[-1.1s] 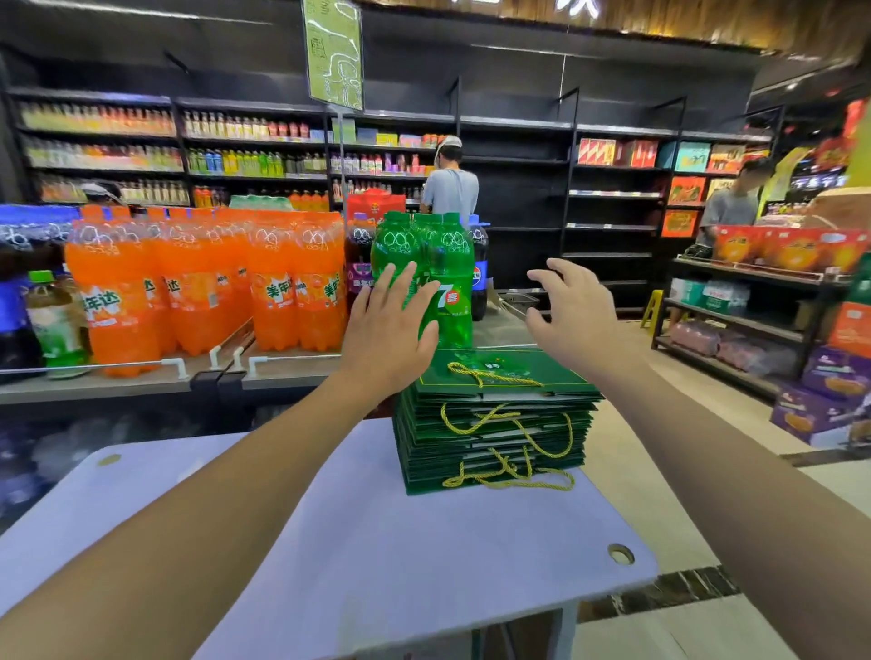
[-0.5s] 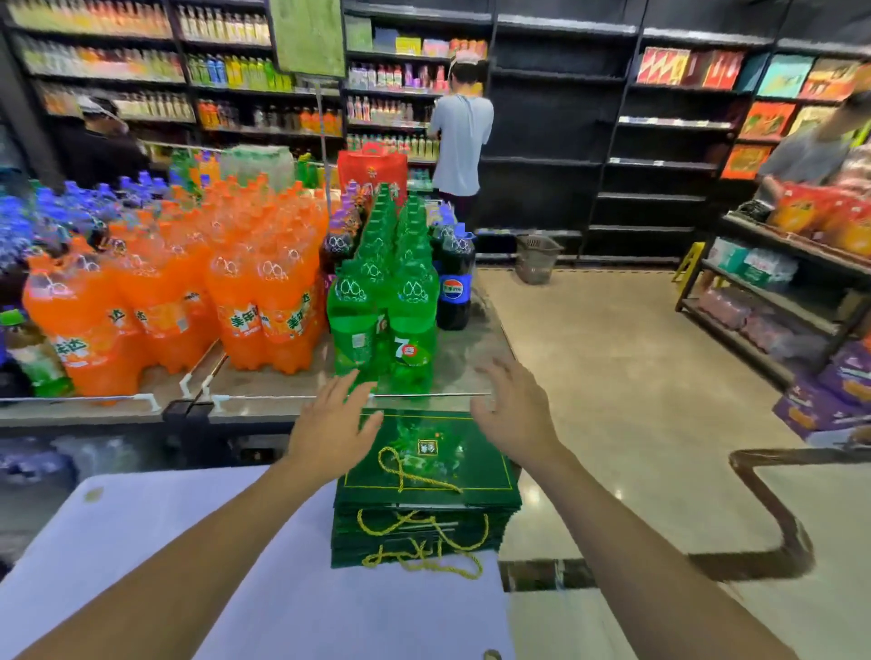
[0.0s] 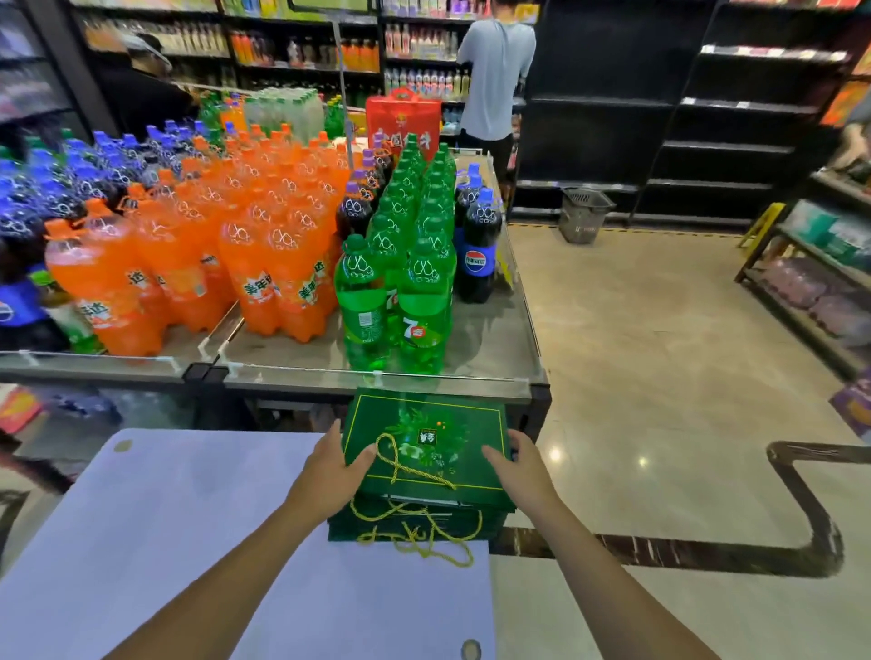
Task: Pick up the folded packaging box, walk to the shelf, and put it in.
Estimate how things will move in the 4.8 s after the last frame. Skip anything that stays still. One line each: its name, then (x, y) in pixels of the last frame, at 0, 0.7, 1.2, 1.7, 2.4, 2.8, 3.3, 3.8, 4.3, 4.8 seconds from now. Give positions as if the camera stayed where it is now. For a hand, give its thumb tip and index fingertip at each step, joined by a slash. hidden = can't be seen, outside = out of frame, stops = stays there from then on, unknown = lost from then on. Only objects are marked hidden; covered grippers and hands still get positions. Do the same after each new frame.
stack of folded green gift bags with yellow rope handles: (425, 460) (423, 480) (423, 484) (421, 483) (433, 511) (491, 563) outside outside (802, 503) (805, 392)
left hand: (376, 444)/(342, 420) (361, 441)/(352, 464) (365, 436)/(355, 459) (364, 439)/(367, 468) (368, 467)/(370, 482) (437, 510)/(432, 515) (677, 653)/(629, 636) (833, 599)/(761, 586) (819, 426)/(775, 438) (818, 328)/(785, 343)
right hand: (481, 449)/(494, 434) (475, 447)/(465, 467) (477, 454)/(463, 472) (476, 451)/(463, 468) (492, 475)/(481, 490) (566, 550)/(556, 563) outside outside outside outside

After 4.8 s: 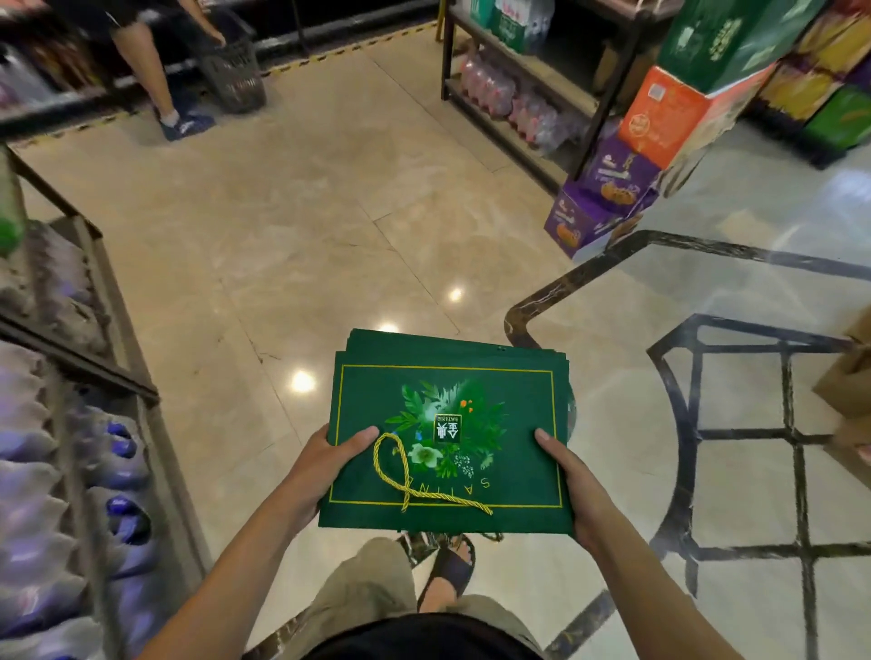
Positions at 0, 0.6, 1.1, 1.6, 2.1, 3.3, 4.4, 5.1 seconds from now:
stack of folded green gift bags with yellow rope handles: (448, 434) (434, 182) (463, 71) (475, 10) (512, 5) (552, 44) (553, 46) (555, 35)
left hand: (379, 436)/(374, 423) (392, 168)/(383, 185) (428, 52)/(421, 82) outside/(443, 20) outside/(487, 10) (546, 27)/(539, 44) (539, 26)/(532, 44) (537, 22)/(526, 31)
right hand: (535, 437)/(515, 440) (492, 187)/(483, 207) (509, 76)/(498, 95) (511, 21)/(503, 38) (540, 17)/(533, 33) (575, 48)/(565, 52) (575, 56)/(572, 57) (571, 45)/(580, 63)

